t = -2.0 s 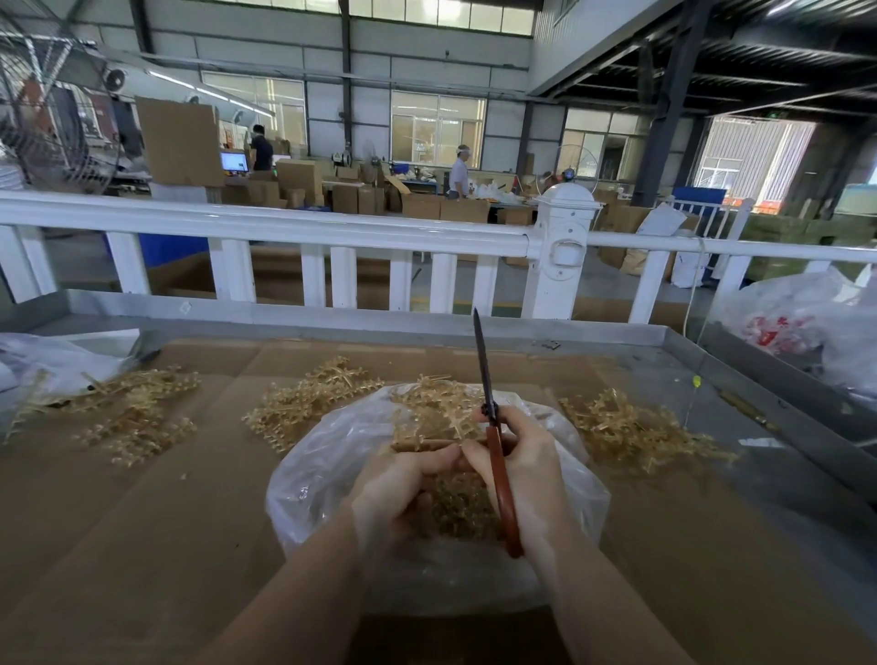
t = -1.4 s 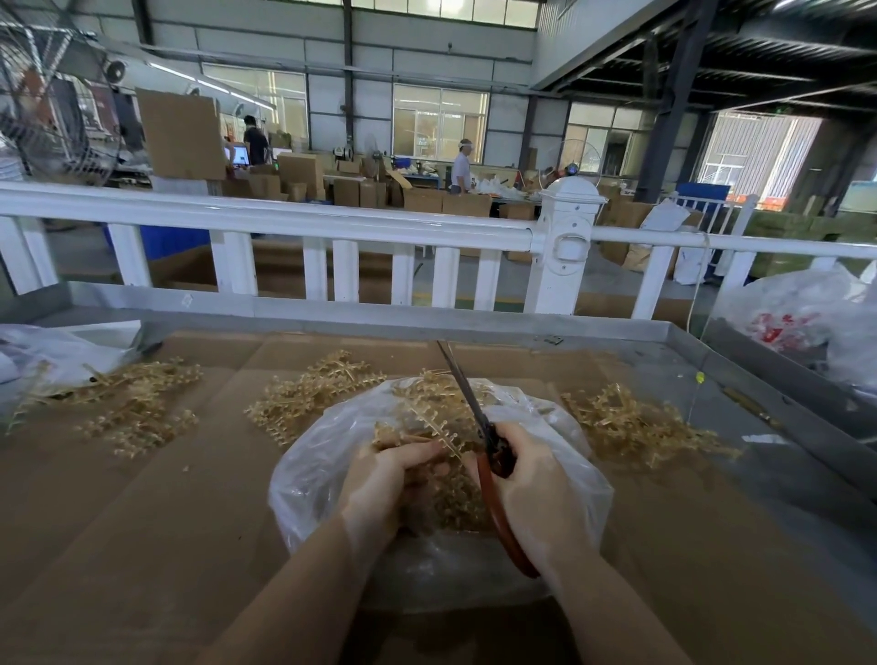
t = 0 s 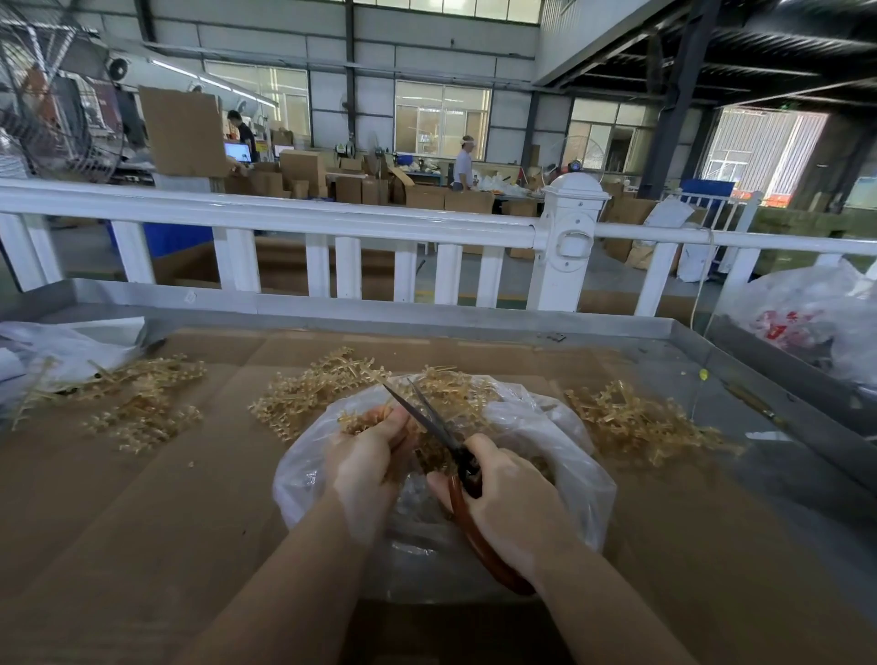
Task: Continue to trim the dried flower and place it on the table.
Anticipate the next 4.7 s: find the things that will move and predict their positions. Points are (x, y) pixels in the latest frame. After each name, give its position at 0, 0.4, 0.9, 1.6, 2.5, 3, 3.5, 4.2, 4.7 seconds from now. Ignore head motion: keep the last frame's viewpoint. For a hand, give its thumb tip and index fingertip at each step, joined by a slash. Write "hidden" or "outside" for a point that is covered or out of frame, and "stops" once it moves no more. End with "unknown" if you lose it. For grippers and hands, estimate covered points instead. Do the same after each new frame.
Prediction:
golden dried flower sprig: (391, 417) (392, 418) (399, 417) (403, 416) (398, 423) (395, 432) (402, 438) stops
left hand: (409, 409)/(408, 410) (415, 415)/(414, 411) (424, 414)/(423, 413) (425, 422)/(429, 419) (418, 426)/(414, 422) (420, 438)/(419, 429) (428, 448)/(426, 437) (431, 448)/(433, 436) (427, 442)/(433, 438)
right hand: (429, 467)/(454, 460) (428, 467)/(458, 470) (432, 469)/(457, 470) (428, 463)/(460, 464) (431, 484)/(459, 471) (428, 486)/(457, 476) (432, 477)/(457, 462) (426, 472)/(456, 460) (426, 474)/(452, 465)

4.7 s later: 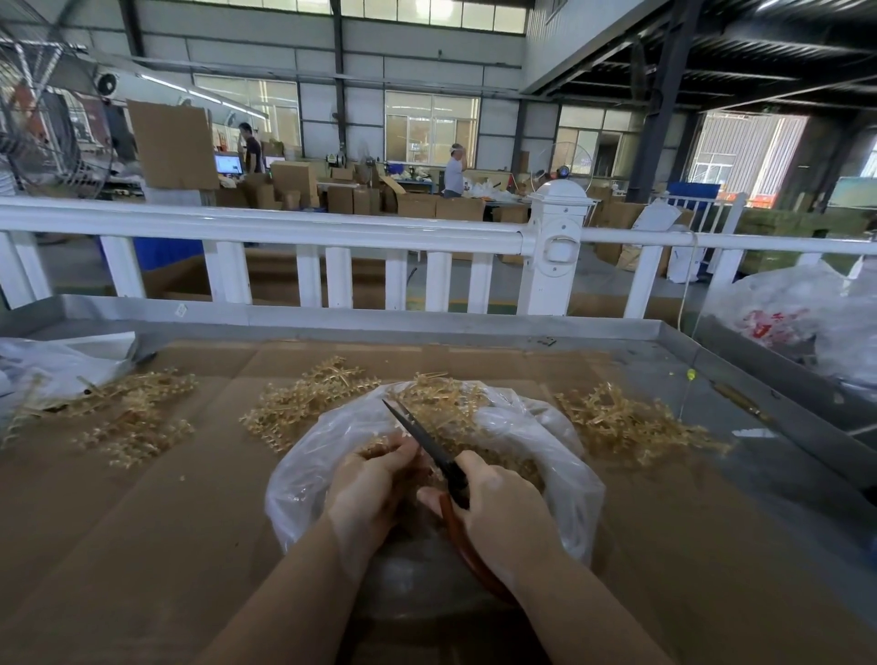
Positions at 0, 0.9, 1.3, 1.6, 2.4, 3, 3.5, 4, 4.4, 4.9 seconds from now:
red-handled scissors: (452, 470) (456, 469) (461, 468) (466, 467) (464, 469) (463, 468) (470, 470) (465, 472) (464, 474) (456, 480)
golden dried flower sprig: (393, 443) (390, 443) (388, 447) (384, 445) (374, 442) (371, 443) (386, 413) (375, 402) (375, 402) (375, 416)
left hand: (419, 448)/(425, 444) (392, 415)/(414, 435) (419, 461)/(403, 442) (416, 452)/(405, 441) (400, 444)/(385, 433) (400, 442)/(398, 441) (407, 431)/(407, 412) (400, 421)/(382, 416) (397, 420)/(394, 407) (396, 438)/(393, 422)
right hand: (417, 480)/(443, 470) (433, 482)/(449, 456) (436, 490)/(457, 450) (445, 490)/(464, 450) (444, 497)/(464, 452) (434, 493)/(455, 458) (444, 500)/(465, 460) (440, 504)/(461, 461) (438, 504)/(458, 464) (433, 514)/(450, 475)

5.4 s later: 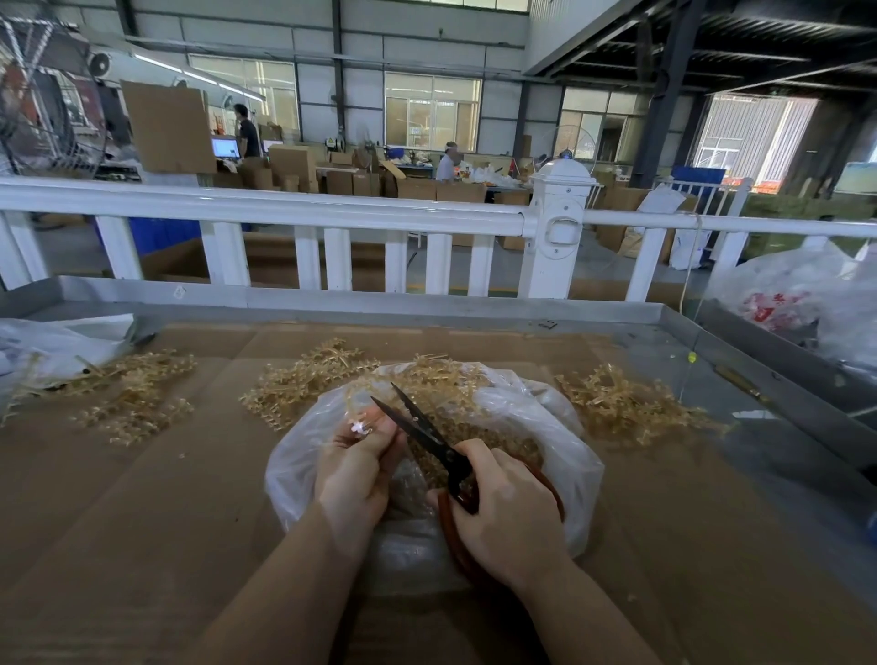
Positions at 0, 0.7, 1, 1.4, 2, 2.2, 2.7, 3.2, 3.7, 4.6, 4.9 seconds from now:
golden dried flower sprig: (375, 409) (379, 410) (381, 408) (382, 411) (382, 410) (383, 409) (389, 419) (391, 420) (382, 420) (397, 419) (402, 419)
left hand: (393, 422)/(390, 409) (399, 424)/(397, 409) (397, 420)/(393, 408) (399, 426)/(397, 411) (398, 422)/(395, 410) (399, 423)/(396, 410) (405, 429)/(404, 414) (403, 435)/(412, 413) (385, 426)/(377, 403) (402, 427)/(405, 414) (397, 413)/(407, 412)
right hand: (423, 490)/(446, 450) (423, 483)/(443, 445) (424, 479)/(443, 443) (425, 501)/(458, 465) (419, 486)/(446, 441) (420, 480)/(445, 444) (415, 474)/(442, 444) (415, 472)/(444, 446) (426, 475)/(450, 443) (431, 470)/(453, 440) (432, 455)/(455, 429)

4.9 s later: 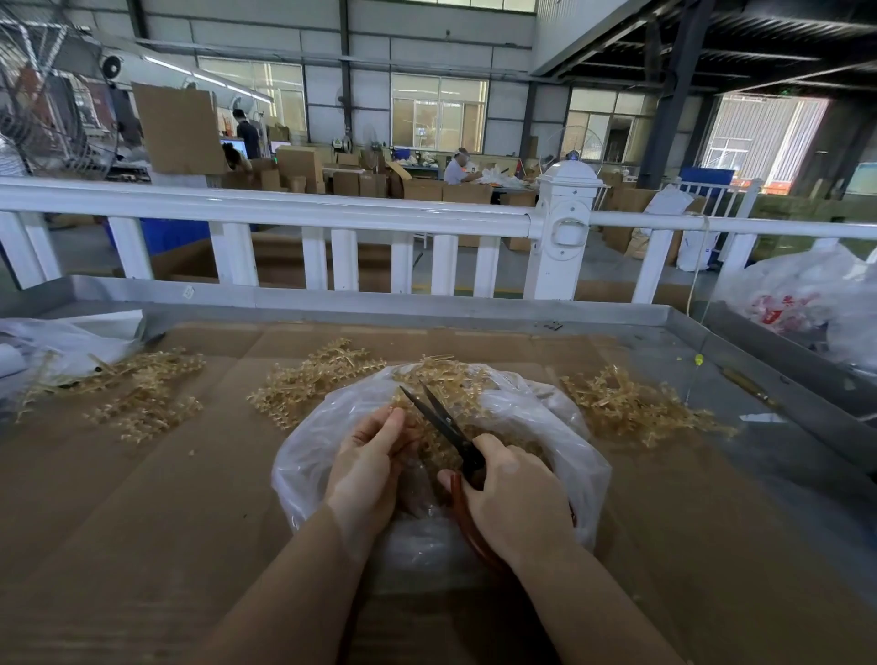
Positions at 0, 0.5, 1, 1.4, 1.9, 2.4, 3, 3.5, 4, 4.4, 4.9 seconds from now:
red-handled scissors: (470, 454) (482, 435) (478, 438) (474, 438) (470, 441) stops
golden dried flower sprig: (408, 418) (418, 410) (421, 404) (418, 399) (411, 398) (410, 402) (419, 406) (419, 407) (425, 407) (425, 419) (424, 426)
left hand: (404, 412)/(413, 412) (413, 414)/(418, 403) (423, 401)/(421, 398) (415, 380)/(418, 389) (407, 387)/(411, 391) (399, 391)/(402, 385) (415, 396)/(419, 397) (416, 398)/(412, 398) (426, 401)/(425, 400) (427, 406)/(423, 405) (430, 414)/(427, 414)
right hand: (438, 454)/(461, 428) (448, 439)/(468, 434) (444, 448)/(465, 447) (445, 448)/(463, 442) (437, 448)/(458, 446) (432, 457)/(456, 438) (425, 450)/(452, 441) (438, 447)/(455, 436) (432, 443)/(459, 445) (434, 450)/(455, 447) (430, 448)/(459, 452)

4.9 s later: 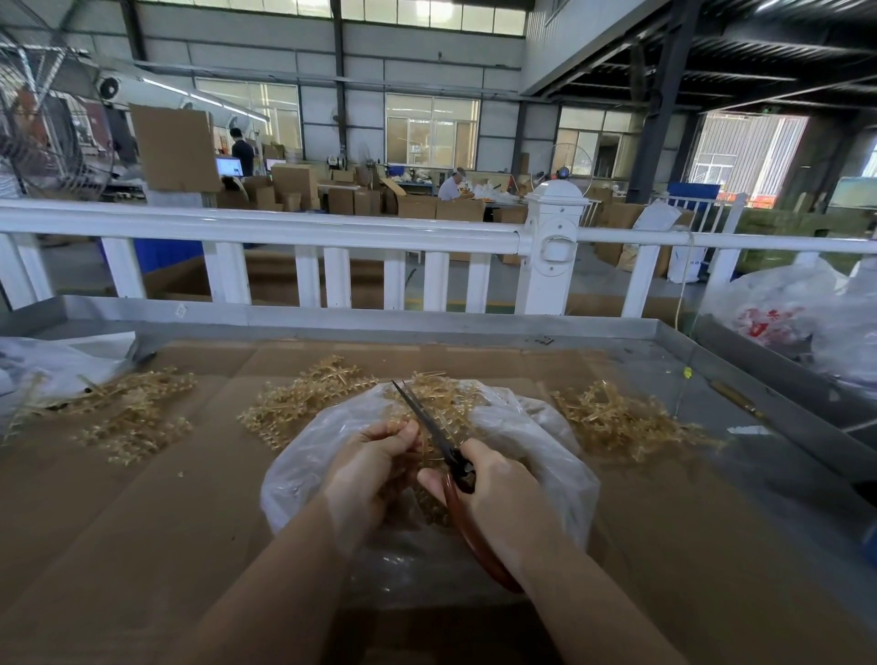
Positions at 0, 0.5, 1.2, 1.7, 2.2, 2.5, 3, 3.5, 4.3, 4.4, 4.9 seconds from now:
golden dried flower sprig: (414, 444) (409, 447) (407, 454) (404, 446) (402, 433) (395, 424) (401, 425) (405, 422) (408, 426) (407, 432) (393, 439)
left hand: (420, 431)/(416, 432) (402, 414)/(420, 428) (396, 450)/(399, 443) (413, 461)/(403, 425) (401, 432)/(395, 406) (396, 421)/(381, 390) (392, 420)/(370, 390) (398, 424)/(379, 394) (408, 430)/(393, 401) (410, 438)/(396, 409) (405, 444)/(397, 426)
right hand: (418, 467)/(448, 470) (423, 473)/(446, 459) (439, 491)/(457, 448) (438, 495)/(456, 453) (434, 503)/(451, 458) (432, 499)/(447, 460) (426, 475)/(441, 450) (419, 472)/(436, 451) (420, 478)/(442, 460) (422, 474)/(447, 467) (415, 492)/(442, 460)

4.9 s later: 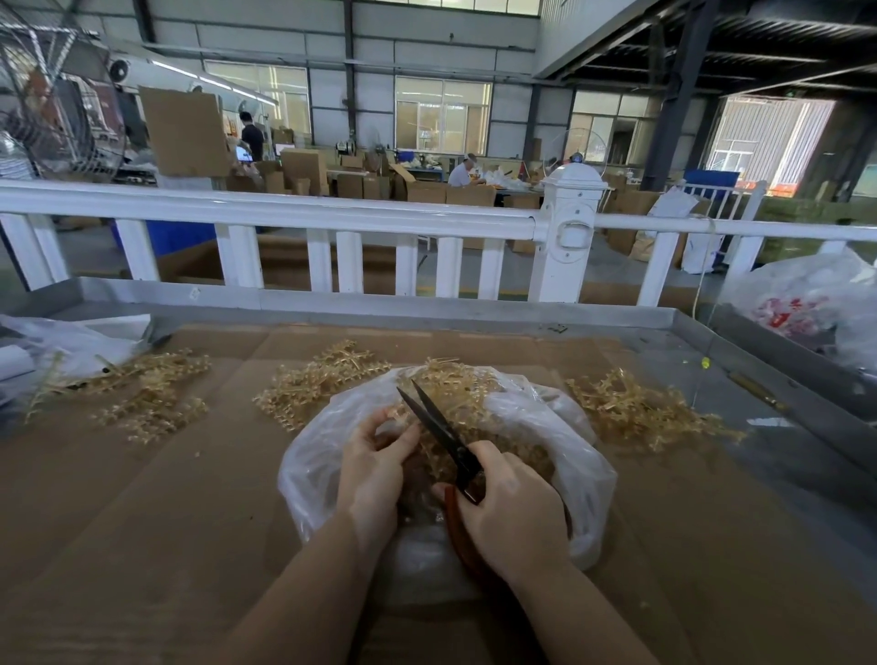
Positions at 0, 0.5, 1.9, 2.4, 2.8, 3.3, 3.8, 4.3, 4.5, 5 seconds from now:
golden dried flower sprig: (407, 424) (413, 440) (412, 444) (408, 440) (407, 443) (409, 449) (415, 444) stops
left hand: (420, 429)/(411, 411) (412, 430)/(405, 420) (390, 417)/(390, 408) (388, 416)/(388, 404) (387, 414)/(388, 411) (387, 421)/(397, 413) (398, 428)/(401, 428) (405, 424)/(408, 425) stops
right hand: (430, 477)/(456, 446) (431, 481)/(456, 446) (429, 484)/(452, 451) (439, 478)/(460, 452) (439, 470)/(462, 446) (421, 487)/(443, 456) stops

